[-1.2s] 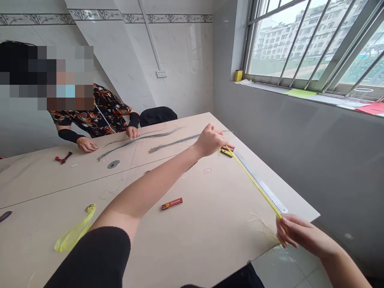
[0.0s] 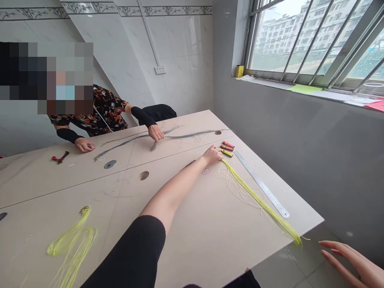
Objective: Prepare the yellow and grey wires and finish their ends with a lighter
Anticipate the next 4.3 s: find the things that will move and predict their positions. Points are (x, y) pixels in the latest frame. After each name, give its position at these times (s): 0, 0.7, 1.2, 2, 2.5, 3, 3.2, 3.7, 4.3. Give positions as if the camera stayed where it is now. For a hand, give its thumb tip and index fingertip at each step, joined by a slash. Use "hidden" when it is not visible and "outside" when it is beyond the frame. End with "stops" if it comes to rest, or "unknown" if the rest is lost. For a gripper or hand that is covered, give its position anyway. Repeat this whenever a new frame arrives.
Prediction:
long yellow wire bundle: (259, 200) (244, 184) (244, 186) (255, 195) (238, 181) (240, 180) (242, 179) (243, 179) (233, 175)
left hand: (218, 156)/(217, 161) (219, 157)/(220, 160) (214, 157)/(216, 162) (218, 156)/(220, 159) (218, 157)/(221, 160) (219, 158)/(223, 159) (219, 160)/(222, 158) (224, 168)/(224, 164) (215, 160)/(215, 161)

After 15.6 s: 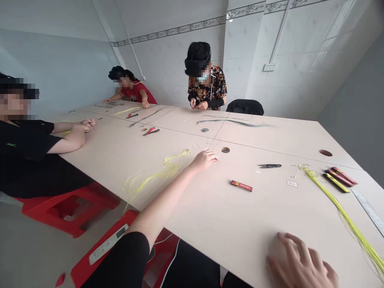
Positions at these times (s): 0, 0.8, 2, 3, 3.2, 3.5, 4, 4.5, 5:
red printed lighter: (242, 186) (242, 186) (242, 186) (242, 186) (242, 186) (241, 185) (249, 177) (250, 179) (252, 175)
left hand: (216, 158)/(217, 162) (237, 174)/(239, 172) (244, 175)/(242, 175) (244, 176)/(239, 178) (243, 174)/(238, 177) (241, 170)/(237, 173) (240, 168)/(237, 172) (244, 172)/(240, 176) (241, 169)/(238, 174)
right hand: (276, 250)/(276, 234) (248, 176)/(244, 177) (245, 176)/(249, 183) (246, 173)/(248, 179) (250, 169)/(248, 174) (236, 183)/(240, 183) (244, 174)/(249, 182) (247, 176)/(248, 185) (243, 175)/(243, 179)

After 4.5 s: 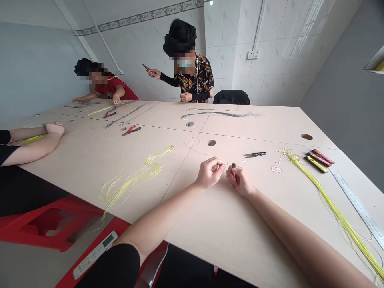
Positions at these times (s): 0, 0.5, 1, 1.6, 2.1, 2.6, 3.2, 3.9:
red printed lighter: (235, 171) (236, 167) (233, 173) (233, 172) (234, 171) (233, 172) (234, 171) (243, 167)
right hand: (231, 168)/(233, 178) (226, 168)/(228, 172) (231, 166)/(232, 177) (231, 169)/(236, 177) (232, 169)/(236, 177) (231, 169)/(236, 176) (232, 167)/(235, 176) (229, 164)/(227, 168)

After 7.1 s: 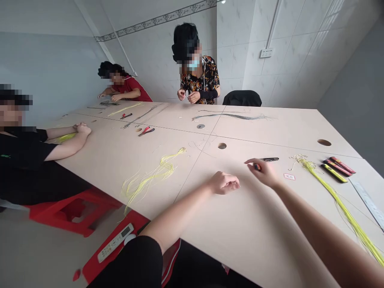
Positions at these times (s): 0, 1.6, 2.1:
red printed lighter: (257, 166) (247, 175) (245, 177)
right hand: (250, 166)/(246, 166) (243, 178)/(240, 178) (245, 180)/(239, 180)

